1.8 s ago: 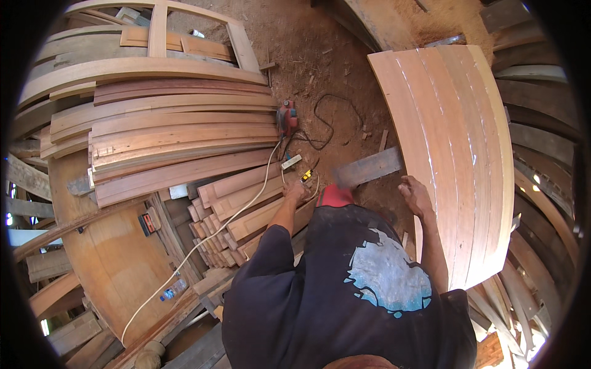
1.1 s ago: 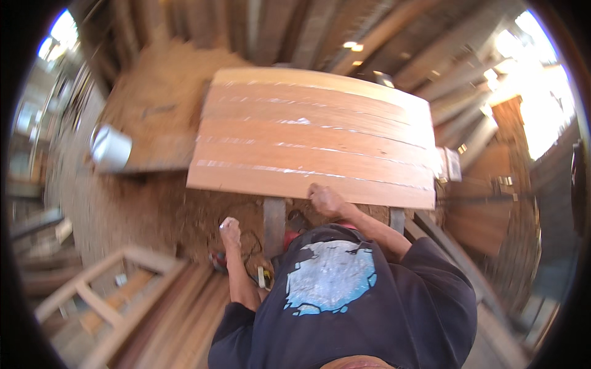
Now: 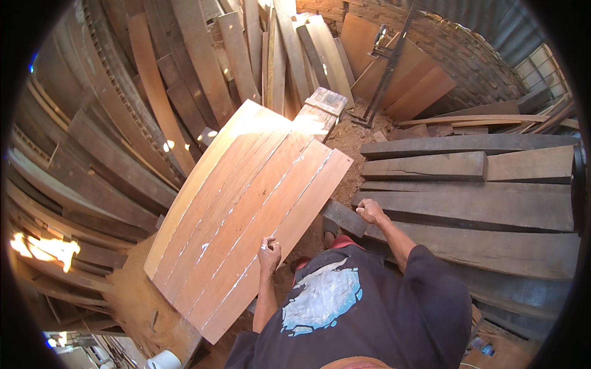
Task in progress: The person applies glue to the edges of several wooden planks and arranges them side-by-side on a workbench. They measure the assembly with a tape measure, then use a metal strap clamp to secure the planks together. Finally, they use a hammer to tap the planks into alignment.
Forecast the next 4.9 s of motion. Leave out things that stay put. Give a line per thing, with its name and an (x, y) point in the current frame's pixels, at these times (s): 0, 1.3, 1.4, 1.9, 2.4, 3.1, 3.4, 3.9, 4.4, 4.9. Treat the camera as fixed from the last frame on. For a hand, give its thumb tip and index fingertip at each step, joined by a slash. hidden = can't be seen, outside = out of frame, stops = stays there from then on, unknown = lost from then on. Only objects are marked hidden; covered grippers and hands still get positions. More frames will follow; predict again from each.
long metal bar clamp with wooden pad: (392, 65) (392, 65) (392, 65) (392, 65) (392, 65) (392, 65) (392, 65) (392, 65) (392, 65) (367, 48)
left hand: (276, 243)/(273, 240) (292, 195)/(288, 188) (300, 179)/(296, 172) (334, 132)/(330, 121) (331, 136)/(319, 125) (337, 127)/(325, 118) (333, 128)/(324, 119) (337, 133)/(325, 120) stops
right hand: (358, 211)/(360, 208) (373, 215)/(374, 215) (373, 208)/(374, 208) (386, 176)/(389, 179) (427, 167)/(431, 155) (425, 168)/(427, 156) (424, 168)/(427, 156) (388, 109)/(394, 102) (380, 63)/(384, 52) (383, 61)/(387, 58)

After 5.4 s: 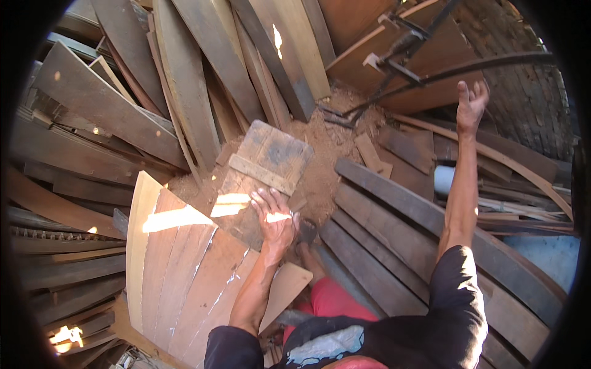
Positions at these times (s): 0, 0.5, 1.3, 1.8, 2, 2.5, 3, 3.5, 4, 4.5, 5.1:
long metal bar clamp with wooden pad: (448, 73) (415, 129) hidden outside hidden outside outside outside outside outside outside
left hand: (295, 217)/(270, 194) (292, 214)/(271, 188) (407, 275)/(409, 247) outside outside outside outside/(252, 368) outside/(247, 361) outside/(240, 368) (241, 367)/(237, 362) (239, 368)/(237, 364)
right hand: (462, 78)/(467, 76) (379, 98)/(380, 109) unknown

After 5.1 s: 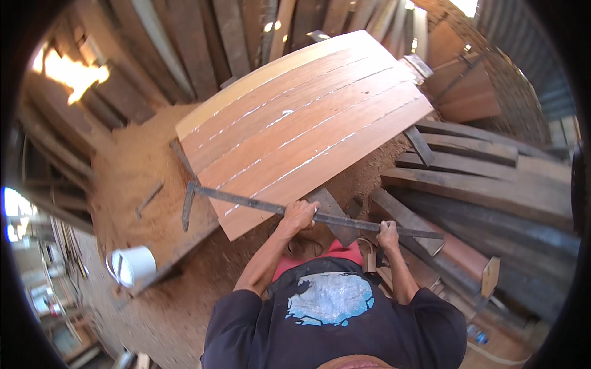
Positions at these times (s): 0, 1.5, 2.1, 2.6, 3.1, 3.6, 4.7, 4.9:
long metal bar clamp with wooden pad: (309, 215) (273, 173) (281, 168) (284, 175) (276, 156) (279, 166) stops
left hand: (310, 220)/(316, 209) (263, 160)/(268, 163) (273, 146)/(276, 147) (251, 133)/(251, 114) (216, 98)/(208, 90) (221, 86)/(218, 90) stops
right hand: (384, 222)/(387, 224) (334, 259)/(334, 260) (331, 243)/(331, 245) (329, 241)/(330, 243) (339, 250)/(341, 252) (334, 252)/(339, 255) (316, 256)/(326, 252) (299, 264)/(304, 256)

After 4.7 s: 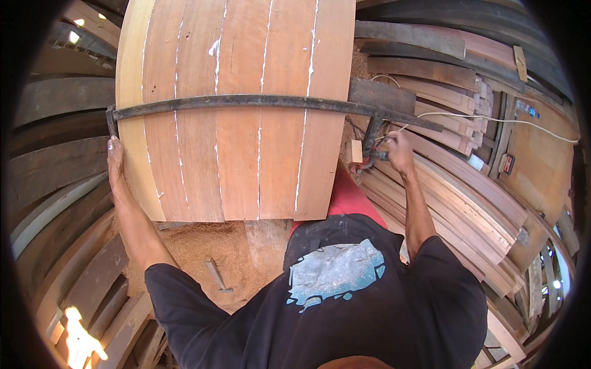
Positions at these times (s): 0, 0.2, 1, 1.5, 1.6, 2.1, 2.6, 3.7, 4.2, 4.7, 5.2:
long metal bar clamp with wooden pad: (270, 101) (272, 101) (278, 100) (278, 101) (277, 100) (278, 100) (278, 100) (270, 100) (254, 98) (270, 98) (265, 101)
right hand: (390, 140)/(393, 128) (384, 162)/(379, 150) (385, 161)/(385, 147) (387, 163)/(385, 152) (388, 159)/(386, 148) (386, 164)/(382, 150) (382, 149)/(388, 138) (374, 120)/(367, 127) (354, 119)/(352, 118) (355, 115)/(351, 125) (352, 119)/(350, 127)

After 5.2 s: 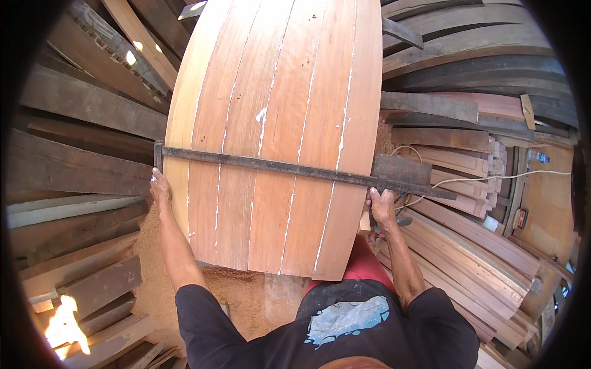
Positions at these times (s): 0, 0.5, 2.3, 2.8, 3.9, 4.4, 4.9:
left hand: (154, 168)/(157, 178) (154, 168)/(157, 177) (151, 166)/(153, 172) stops
right hand: (372, 190)/(371, 196) (372, 189)/(369, 196) (389, 233)/(387, 226) (386, 228)/(391, 216) (371, 193)/(369, 203) (373, 185)/(369, 192) (373, 185)/(369, 190)

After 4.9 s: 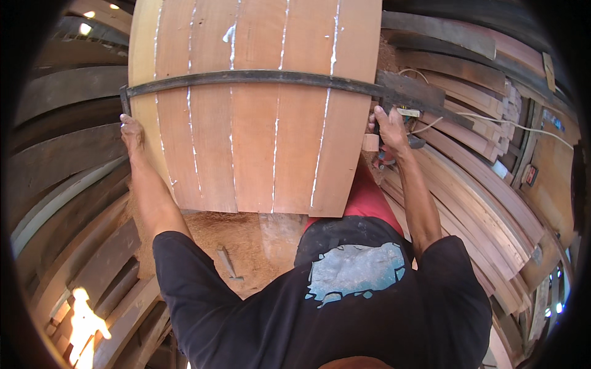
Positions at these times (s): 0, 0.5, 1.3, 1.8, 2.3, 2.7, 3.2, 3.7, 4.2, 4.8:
right hand: (378, 107)/(374, 113) (392, 153)/(394, 138) (368, 138)/(359, 134) (372, 145)/(358, 143) (374, 146)/(361, 140) (364, 146)/(361, 138) (371, 140)/(358, 132) (370, 129)/(360, 128) (372, 130)/(356, 136) (370, 145)/(362, 137)

